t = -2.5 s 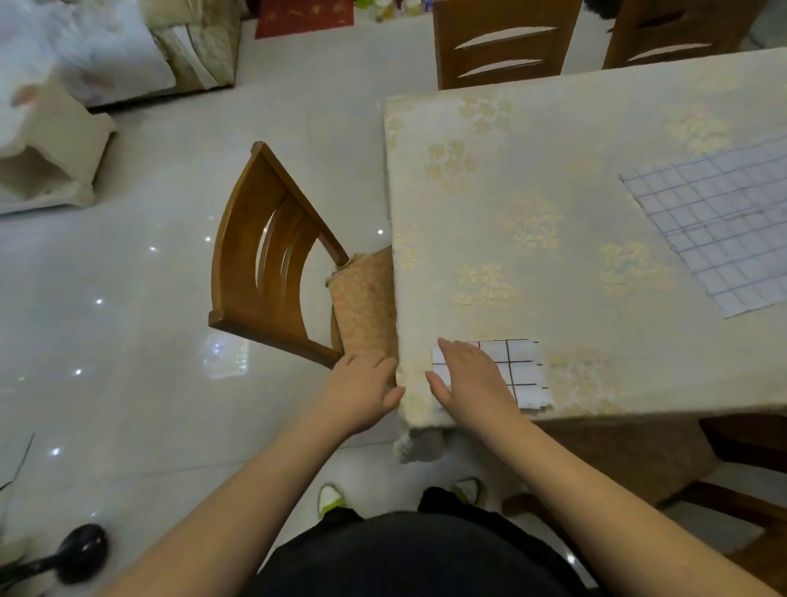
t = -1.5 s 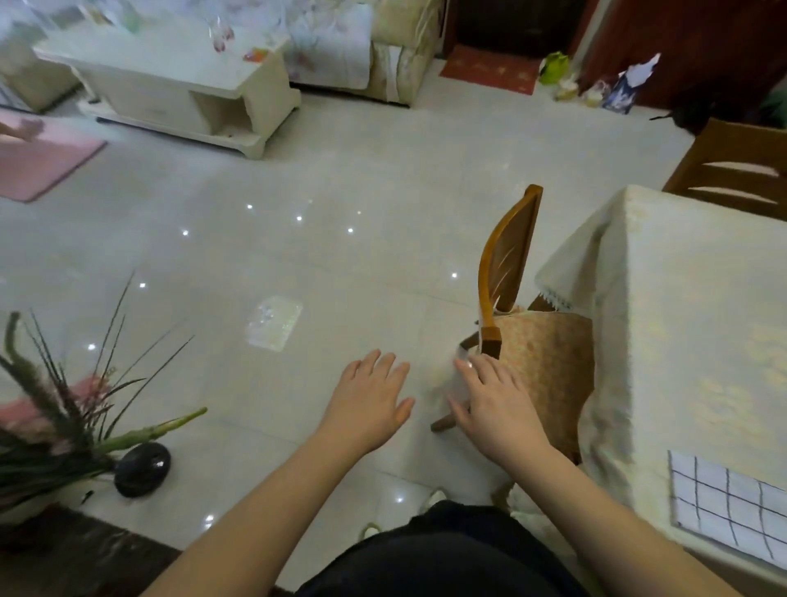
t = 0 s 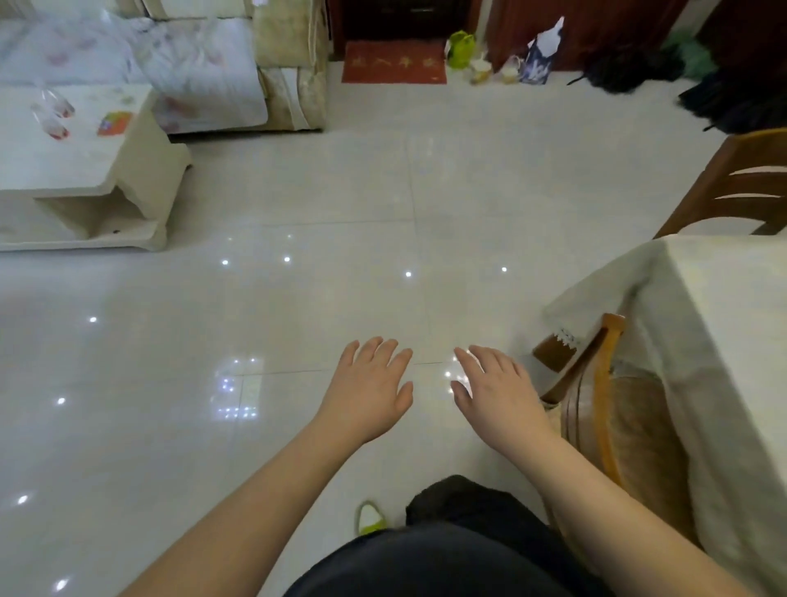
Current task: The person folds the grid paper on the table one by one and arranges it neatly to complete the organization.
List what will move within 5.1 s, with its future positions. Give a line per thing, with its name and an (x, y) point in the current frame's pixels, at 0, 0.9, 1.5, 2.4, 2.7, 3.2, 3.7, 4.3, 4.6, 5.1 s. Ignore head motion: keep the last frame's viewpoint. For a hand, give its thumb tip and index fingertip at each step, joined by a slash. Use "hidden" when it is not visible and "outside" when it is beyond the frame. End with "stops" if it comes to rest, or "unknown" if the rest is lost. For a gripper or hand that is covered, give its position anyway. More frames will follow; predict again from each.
left hand: (409, 381)/(406, 348) (486, 182)/(481, 185) (505, 92)/(507, 104) (635, 55)/(643, 53) (650, 37)/(661, 35) (703, 29)/(713, 38) (780, 48)/outside outside outside outside
right hand: (453, 380)/(459, 348) (514, 185)/(518, 190) (522, 96)/(531, 111) (651, 54)/(657, 73) (664, 35)/(670, 56) (706, 45)/(714, 61) outside outside outside outside

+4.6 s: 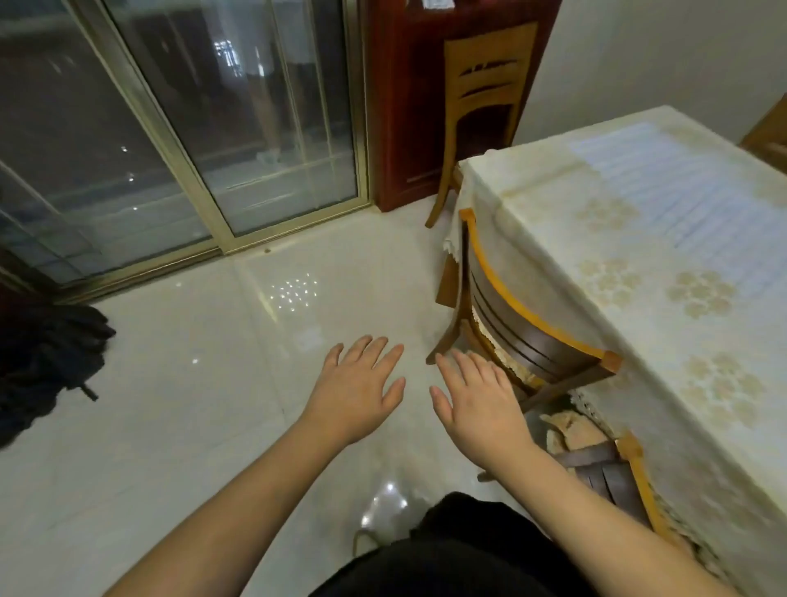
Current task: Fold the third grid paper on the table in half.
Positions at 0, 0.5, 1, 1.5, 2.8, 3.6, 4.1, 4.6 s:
white grid paper: (730, 231) (730, 231) (730, 231) (730, 231) (763, 226) (748, 229) (678, 220) (623, 216)
left hand: (402, 376)/(401, 338) (489, 254)/(489, 244) (548, 200)/(550, 199) (566, 152)/(579, 158) (661, 207)/(656, 213) (650, 209)/(651, 218) (584, 225)/(595, 223) (539, 209)/(531, 210)
right hand: (434, 386)/(444, 364) (510, 273)/(518, 269) (563, 222)/(573, 226) (577, 181)/(593, 191) (669, 235)/(683, 239) (661, 236)/(675, 240) (603, 225)/(607, 241) (556, 214)/(569, 221)

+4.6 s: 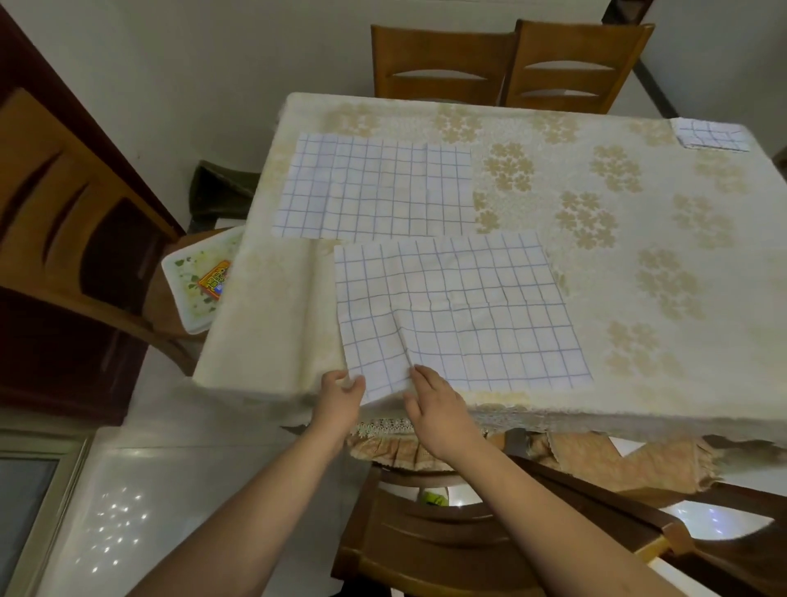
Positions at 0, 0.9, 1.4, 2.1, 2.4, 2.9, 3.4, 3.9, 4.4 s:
white grid paper: (451, 309) (467, 335) (470, 351) (501, 338) (499, 342) (492, 343) (464, 353) (448, 364) (445, 360)
left hand: (363, 375)/(346, 371) (363, 380)/(379, 363) (408, 359)/(419, 356) (457, 342)/(449, 341) (460, 335)/(448, 338) (451, 330)/(446, 343) (441, 313)/(433, 326) (437, 323)/(437, 332) (433, 322)/(434, 317)
right hand: (406, 389)/(411, 364) (366, 329)/(384, 326) (438, 316)/(446, 335) (562, 300)/(570, 313) (570, 325)/(571, 333) (543, 306)/(553, 297) (506, 276)/(506, 263) (503, 277)/(497, 265) (530, 273)/(525, 261)

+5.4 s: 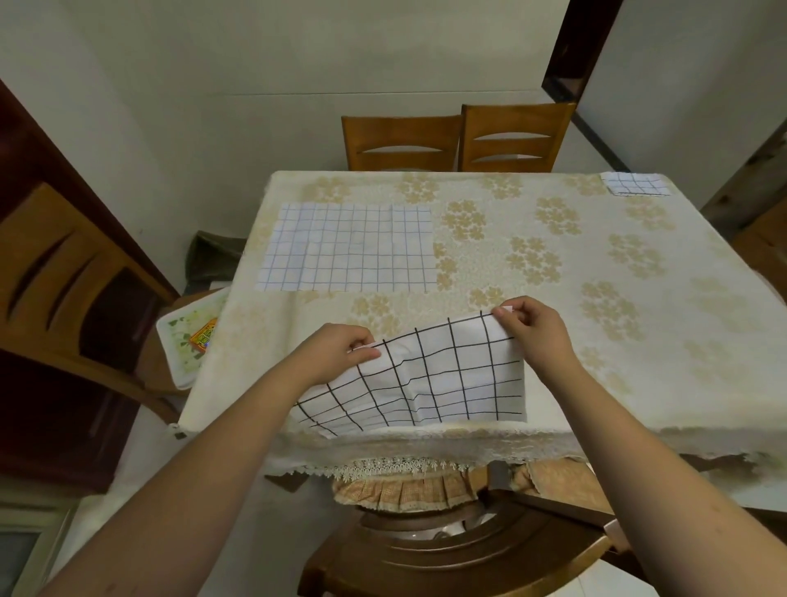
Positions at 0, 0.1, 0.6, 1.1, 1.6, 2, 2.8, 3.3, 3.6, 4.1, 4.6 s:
white grid paper: (424, 379) (426, 385) (433, 381) (438, 376) (404, 384) (398, 395) (404, 390) (390, 385) (379, 384) (379, 376) (398, 336)
left hand: (377, 350)/(367, 353) (376, 353)/(364, 356) (360, 346)/(360, 349) (364, 349)/(363, 352) (333, 381)/(332, 381) (335, 400)/(331, 399) (360, 364)/(353, 367) (349, 364)/(348, 368) (342, 367)/(342, 370) (334, 337)/(330, 333) (351, 301)/(351, 295)
right hand: (494, 309)/(497, 318) (501, 304)/(503, 313) (515, 316)/(515, 325) (507, 300)/(501, 299) (458, 352)/(455, 351) (457, 400)/(455, 394) (453, 419)/(455, 426) (442, 420)/(440, 430) (427, 422)/(428, 429) (450, 376)/(449, 384) (465, 324)/(467, 316)

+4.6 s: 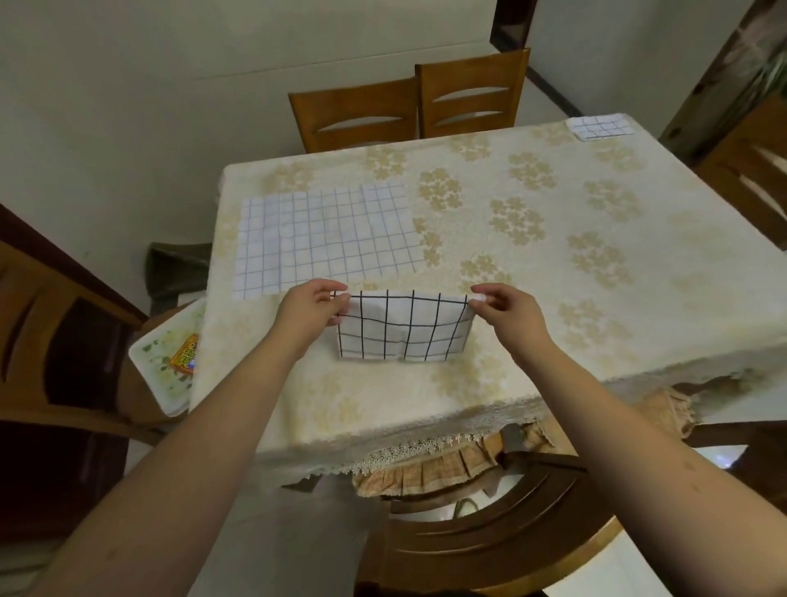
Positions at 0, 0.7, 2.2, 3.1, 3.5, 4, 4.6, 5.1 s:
white grid paper: (403, 325) (401, 358) (381, 381) (366, 385) (383, 366) (398, 328) (412, 381) (412, 389)
left hand: (346, 297)/(345, 290) (326, 378)/(340, 372) (357, 402)/(355, 398) (326, 377)/(338, 375) (345, 373)/(341, 382) (357, 346)/(360, 353) (371, 403)/(374, 411) (373, 410)/(361, 408)
right hand: (471, 301)/(471, 292) (454, 408)/(447, 405) (403, 345)/(407, 339) (392, 339)/(413, 357) (415, 316)/(433, 331) (447, 330)/(452, 337) (453, 393)/(471, 405) (457, 411)/(463, 398)

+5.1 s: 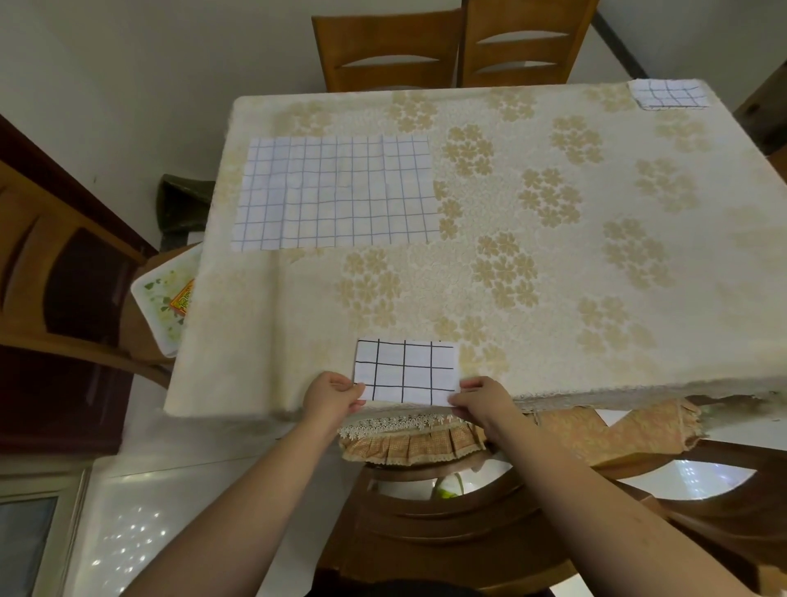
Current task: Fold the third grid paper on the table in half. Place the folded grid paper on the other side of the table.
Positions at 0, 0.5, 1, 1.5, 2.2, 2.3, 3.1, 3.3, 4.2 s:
white grid paper: (406, 372) (407, 377) (404, 397) (447, 456) outside outside outside outside outside
left hand: (362, 388)/(350, 384) (363, 406)/(361, 391) (360, 379)/(371, 376) (398, 404)/(406, 423) outside outside outside outside outside
right hand: (450, 402)/(458, 388) (441, 384)/(445, 389) (439, 400)/(437, 386) (507, 461)/(496, 466) outside outside outside outside outside

